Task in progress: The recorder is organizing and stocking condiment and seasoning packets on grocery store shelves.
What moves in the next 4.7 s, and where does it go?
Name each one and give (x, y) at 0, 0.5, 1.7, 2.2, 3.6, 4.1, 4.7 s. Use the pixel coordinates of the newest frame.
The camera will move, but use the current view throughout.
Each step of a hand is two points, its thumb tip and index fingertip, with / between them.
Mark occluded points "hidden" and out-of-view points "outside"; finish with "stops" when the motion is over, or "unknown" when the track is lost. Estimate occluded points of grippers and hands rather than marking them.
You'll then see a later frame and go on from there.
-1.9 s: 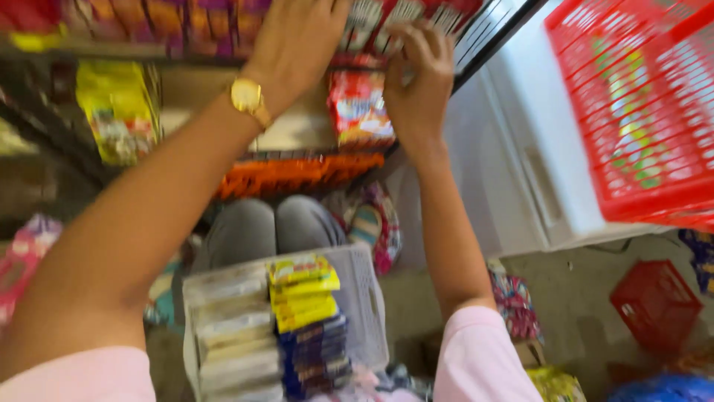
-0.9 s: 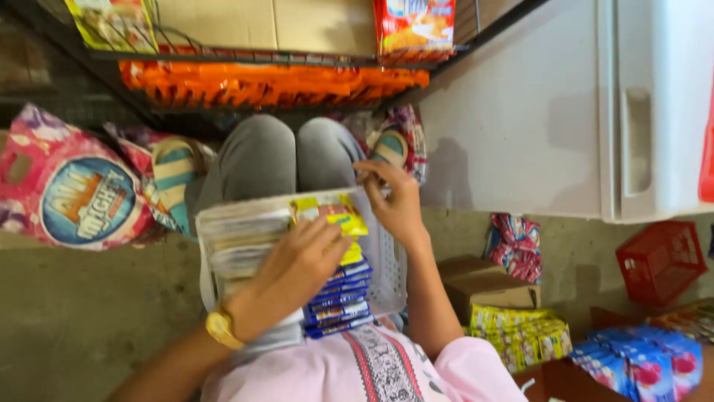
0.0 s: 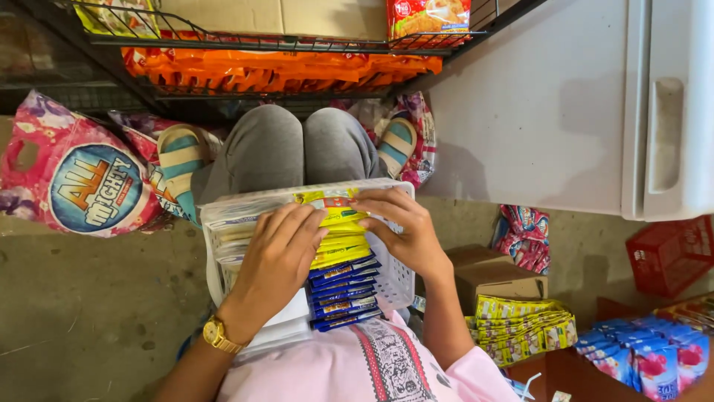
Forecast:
yellow Knorr Sinigang packet: (332, 208) (348, 210) (336, 189) (318, 148) hidden hidden hidden
left hand: (321, 237)/(321, 211) (319, 229)/(314, 212) (312, 219)/(304, 210) (273, 186)/(274, 178) (266, 2)/outside outside (255, 1)/outside
right hand: (361, 223)/(355, 203) (385, 186)/(384, 179) (356, 197)/(354, 192) (352, 150)/(353, 162) outside outside outside

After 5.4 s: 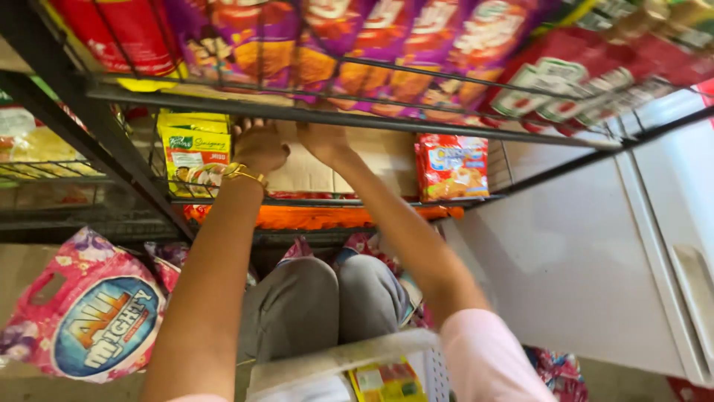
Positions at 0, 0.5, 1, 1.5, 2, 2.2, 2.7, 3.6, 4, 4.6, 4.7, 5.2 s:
yellow Knorr Sinigang packet: (387, 382) (387, 382) (387, 382) (394, 349) (413, 340) (408, 342) (396, 330) (332, 177) (288, 131) hidden hidden hidden
left hand: (286, 148)/(269, 118) (310, 195)/(316, 181) (375, 352)/(382, 337) (393, 392)/(409, 378) (388, 369)/(389, 334) (387, 365)/(383, 337) (371, 349)/(364, 321) (307, 195)/(300, 189) (296, 164)/(300, 158) (303, 170)/(275, 133) (301, 167)/(275, 130) (283, 155)/(276, 136)
right hand: (302, 116)/(305, 107) (424, 288)/(418, 281) (438, 306)/(424, 304) (422, 355)/(410, 342) (442, 334)/(437, 326) (445, 328)/(439, 316) (409, 352)/(406, 323) (355, 174)/(351, 173) (314, 117)/(314, 120) (290, 112)/(292, 113) (288, 114)/(290, 115) (278, 128)/(278, 124)

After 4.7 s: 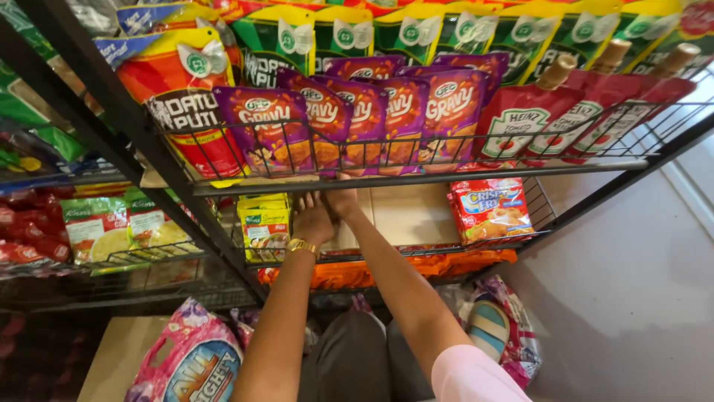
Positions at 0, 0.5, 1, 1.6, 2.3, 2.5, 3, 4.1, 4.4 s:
yellow Knorr Sinigang packet: outside outside outside outside outside outside outside (431, 393) (442, 374)
left hand: (338, 219)/(315, 191) (323, 212)/(317, 197) (325, 214)/(318, 192) (325, 216)/(320, 198) (327, 219)/(320, 199) (320, 225)/(323, 213) outside/(428, 391) (413, 395)/(404, 366) (414, 398)/(404, 363)
right hand: (325, 177)/(327, 178) (318, 190)/(318, 187) (324, 188)/(328, 185) (321, 199)/(330, 195) (340, 223)/(334, 217) (382, 277)/(375, 271) outside outside/(458, 391) (466, 396)/(464, 386)

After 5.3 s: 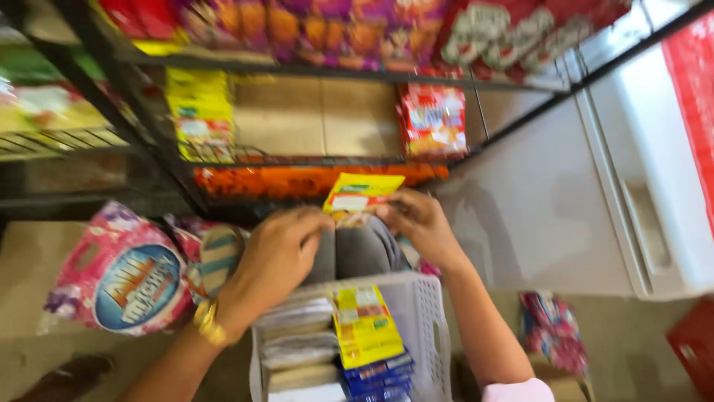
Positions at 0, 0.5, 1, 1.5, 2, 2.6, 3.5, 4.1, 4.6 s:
yellow Knorr Sinigang packet: (359, 198) (288, 108) hidden hidden hidden hidden (233, 104) stops
yellow Knorr Sinigang packet: (361, 309) (361, 309) (361, 309) (361, 309) (361, 309) (361, 309) (361, 309) (361, 309) (359, 330)
left hand: (319, 229)/(324, 216) (286, 149)/(281, 123) (278, 140)/(273, 115) (277, 148)/(268, 125) (275, 143)/(261, 117) (275, 145)/(263, 118) (271, 142)/(272, 119) (366, 331)/(369, 320) (354, 368)/(356, 339)
right hand: (383, 207)/(377, 205) (307, 108)/(307, 101) (293, 87)/(280, 85) (268, 107)/(271, 105) (261, 104)/(266, 102) (271, 109)/(273, 101) (336, 195)/(335, 189) (411, 333)/(391, 325) (386, 344)/(368, 333)

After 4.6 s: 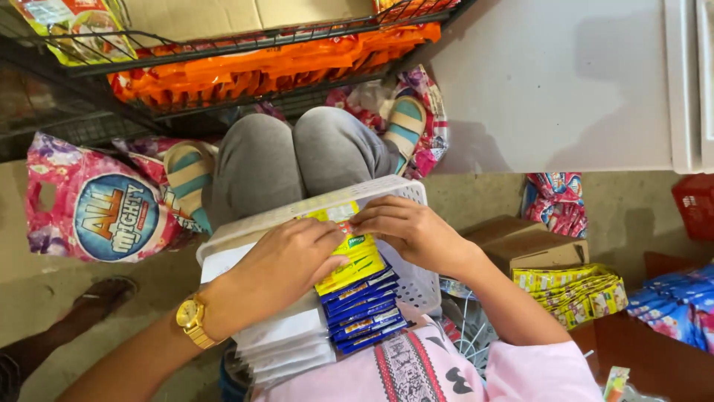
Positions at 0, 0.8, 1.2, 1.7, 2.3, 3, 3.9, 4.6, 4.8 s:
yellow Knorr Sinigang packet: (340, 227) (334, 217) (336, 213) (293, 48) hidden hidden hidden hidden hidden
left hand: (341, 266)/(342, 236) (326, 247)/(324, 235) (319, 207)/(312, 191) (239, 59)/(235, 43) (229, 14)/outside (231, 34)/outside (232, 31)/outside (230, 36)/outside (227, 34)/outside
right hand: (378, 239)/(355, 228) (369, 234)/(356, 214) (364, 223)/(364, 209) (316, 57)/(314, 56) outside outside outside outside outside

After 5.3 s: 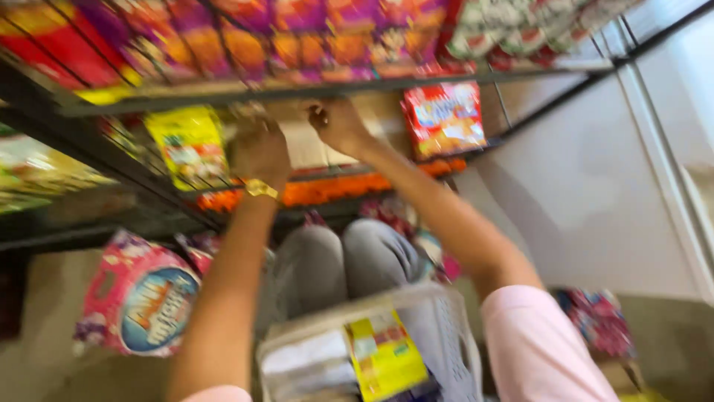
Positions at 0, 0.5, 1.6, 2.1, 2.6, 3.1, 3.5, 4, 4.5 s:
yellow Knorr Sinigang packet: (379, 339) (379, 339) (391, 297) (406, 294) (394, 290) (405, 274) (330, 146) (263, 110) (261, 116)
left hand: (273, 136)/(261, 109) (336, 198)/(344, 188) (384, 325)/(378, 296) (376, 321)/(374, 303) (369, 312)/(365, 302) (367, 301)/(369, 282) (303, 177)/(296, 163) (283, 130)/(265, 101) (282, 140)/(263, 114)
right hand: (313, 111)/(305, 104) (450, 229)/(439, 217) (416, 299)/(411, 293) (432, 284)/(431, 283) (410, 299)/(409, 280) (419, 276)/(416, 264) (347, 147)/(347, 145) (288, 99)/(286, 104) (280, 109)/(276, 104)

